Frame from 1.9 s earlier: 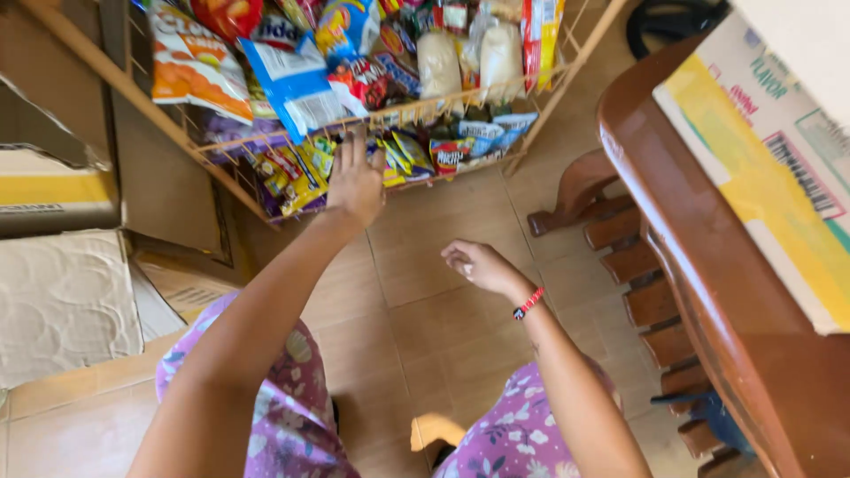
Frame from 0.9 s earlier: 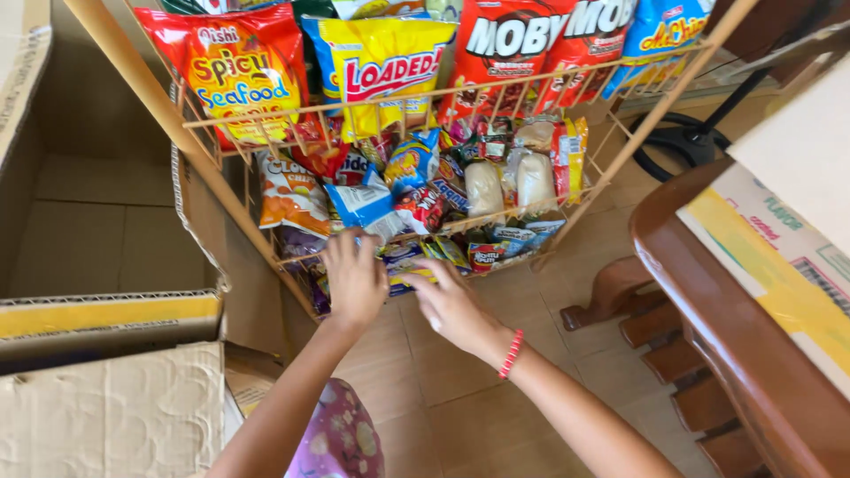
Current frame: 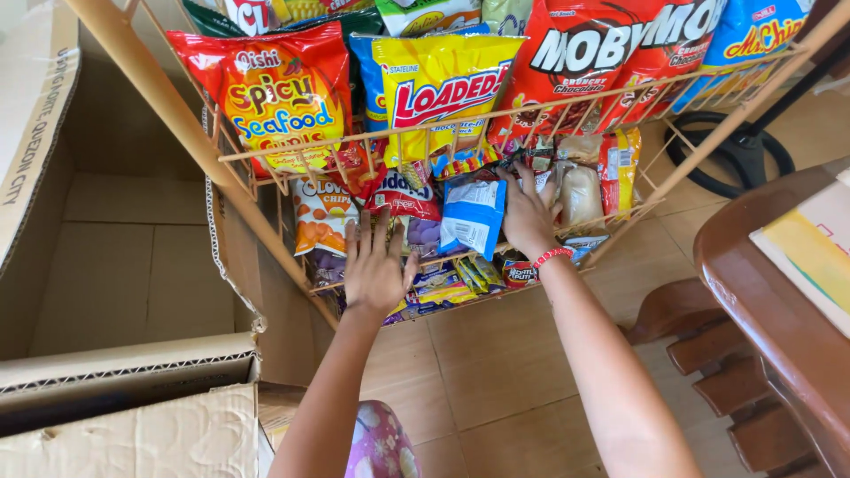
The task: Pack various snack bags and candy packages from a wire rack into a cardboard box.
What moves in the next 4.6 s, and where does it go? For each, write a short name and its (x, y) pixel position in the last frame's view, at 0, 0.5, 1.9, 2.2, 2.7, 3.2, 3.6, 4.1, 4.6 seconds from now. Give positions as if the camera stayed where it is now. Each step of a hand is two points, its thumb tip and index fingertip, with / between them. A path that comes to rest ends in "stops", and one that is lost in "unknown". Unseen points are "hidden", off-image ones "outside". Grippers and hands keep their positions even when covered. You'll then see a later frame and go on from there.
purple O-Puff bag: (414, 236) (409, 239) (419, 286) (417, 318) (396, 355) (389, 379) (398, 367) (371, 362) (408, 366)
purple O-Puff bag: hidden hidden hidden hidden hidden (358, 276) (370, 263) (425, 282) (474, 340)
blue and white snack bag: (471, 216) (473, 216) (473, 216) (512, 224) (505, 195) stops
left hand: (414, 253)/(397, 223) (391, 256)/(391, 213) (374, 278)/(399, 265) (397, 323)/(382, 299) (365, 373)/(371, 347) (350, 397)/(363, 366) (358, 388)/(371, 357) (324, 365)/(360, 343) (365, 351)/(403, 342)
right hand: (501, 202)/(499, 170) (463, 263)/(456, 251) (431, 330)/(416, 323) (447, 290)/(437, 265) (458, 242)/(450, 237) (402, 270)/(398, 220) (377, 261)/(386, 214) (464, 273)/(461, 258) (484, 395)/(481, 390)

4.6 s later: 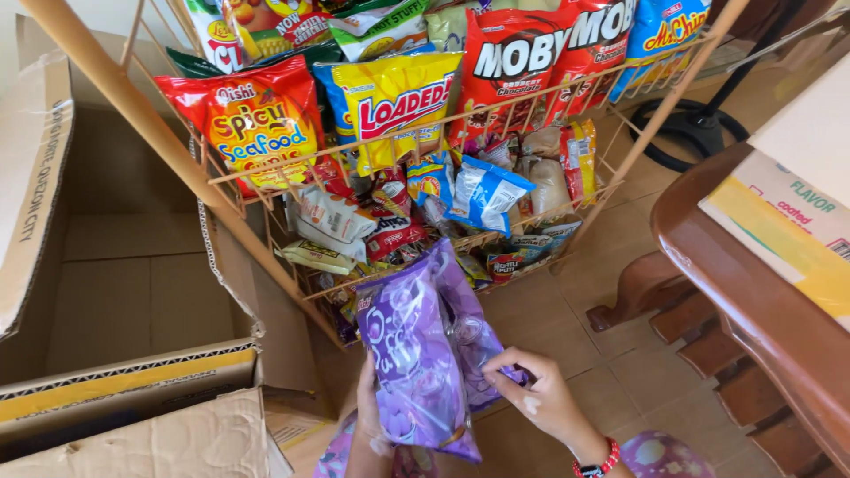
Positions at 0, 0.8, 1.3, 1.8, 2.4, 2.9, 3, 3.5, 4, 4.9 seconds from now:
purple O-Puff bag: (414, 361) (409, 340) (408, 311) (506, 274) hidden outside outside outside outside outside
purple O-Puff bag: (475, 325) (529, 306) (607, 214) outside hidden hidden hidden outside outside outside
left hand: (371, 350)/(407, 338) (401, 317)/(437, 308) (365, 325)/(409, 317) unknown
right hand: (491, 377)/(487, 372) (545, 329)/(558, 302) (632, 245)/(636, 210) unknown

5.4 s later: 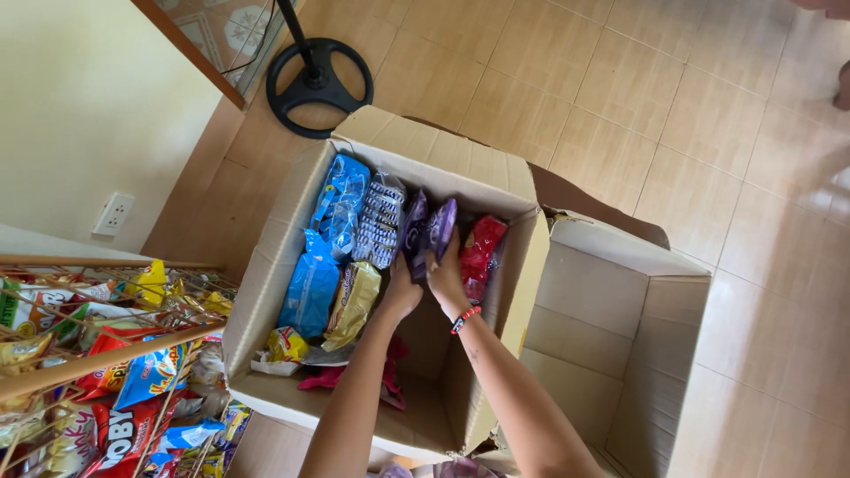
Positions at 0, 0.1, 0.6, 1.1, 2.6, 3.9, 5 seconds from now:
right hand: (430, 251)/(457, 224) (422, 252)/(457, 229) (411, 260)/(438, 220) (430, 241)/(448, 240) unknown

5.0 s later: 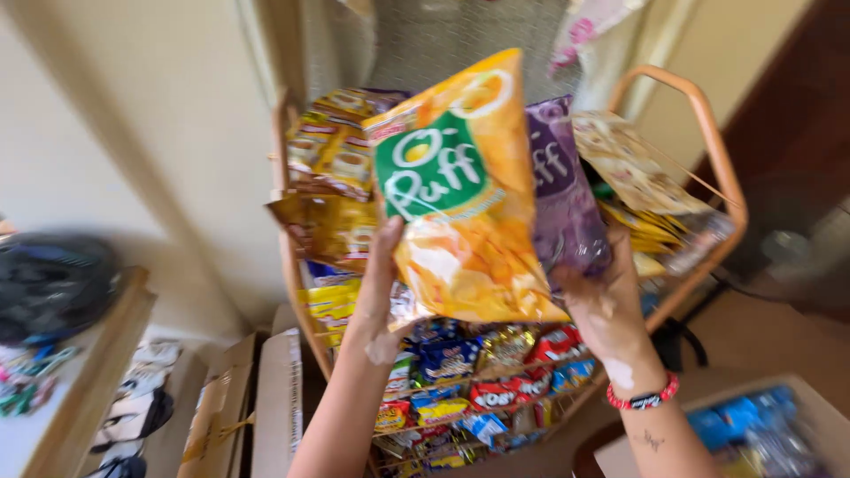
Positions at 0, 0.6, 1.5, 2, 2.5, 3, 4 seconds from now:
purple O-Puff bag: (564, 189) outside (813, 461) outside outside outside outside
orange O-Puff bag: (458, 199) (696, 397) outside outside (755, 461) (737, 461) (733, 462)
left hand: (399, 224)/(438, 217) (646, 376)/(658, 389) outside outside/(762, 475) (746, 470)/(732, 451) (735, 475)/(719, 456) (730, 476)/(715, 457)
right hand: (565, 268)/(591, 253) outside outside/(826, 464) outside outside outside outside

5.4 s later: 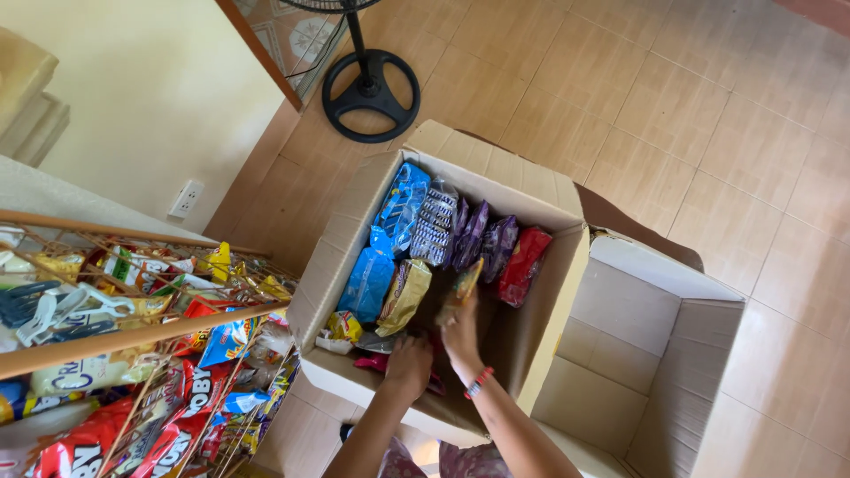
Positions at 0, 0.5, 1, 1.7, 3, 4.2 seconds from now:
orange O-Puff bag: (464, 288) (437, 285) (429, 294) hidden hidden hidden
left hand: (423, 365)/(424, 346) (425, 366)/(424, 355) (419, 355)/(419, 344) outside unknown
right hand: (451, 321)/(463, 280) (417, 308)/(442, 281) (432, 293)/(437, 281) outside/(234, 461) unknown

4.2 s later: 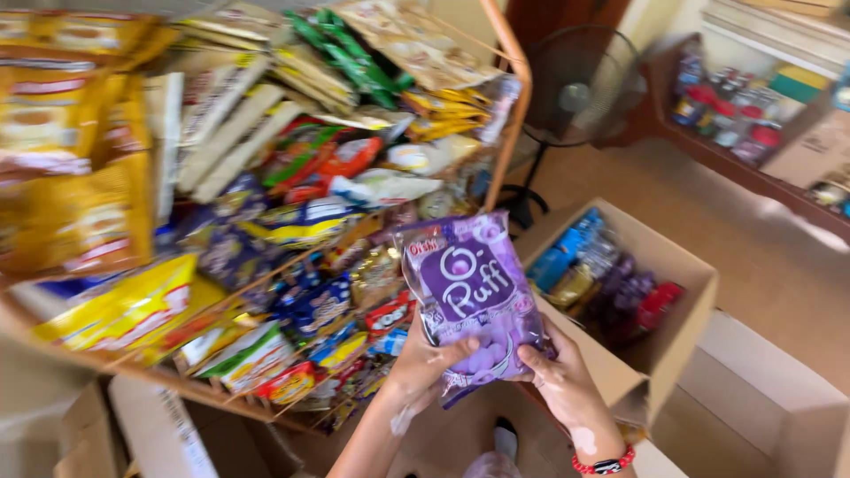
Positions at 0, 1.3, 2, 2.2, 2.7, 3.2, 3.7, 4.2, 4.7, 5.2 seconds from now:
purple O-Puff bag: (471, 300) (640, 329) (575, 327) (576, 320) (585, 313) hidden hidden hidden hidden hidden
yellow Kopiko sachet strip: (64, 93) (64, 93) (64, 93) (64, 93) (64, 93) (64, 93) (64, 93) (64, 93) outside outside
left hand: (478, 342)/(456, 289) (588, 330)/(590, 307) (569, 327)/(569, 317) (569, 329)/(567, 318) (579, 321)/(576, 316) (566, 281)/(574, 272) (450, 243)/(468, 223) (64, 249)/(33, 186) outside (129, 266)/(91, 207)
right hand: (524, 345)/(515, 309) (676, 320)/(661, 321) (580, 316)/(588, 313) (581, 305)/(586, 305) (586, 302)/(590, 309) (587, 237)/(579, 237) (472, 201)/(465, 199) (220, 193)/(202, 170) (20, 160)/outside (156, 20)/(167, 7)

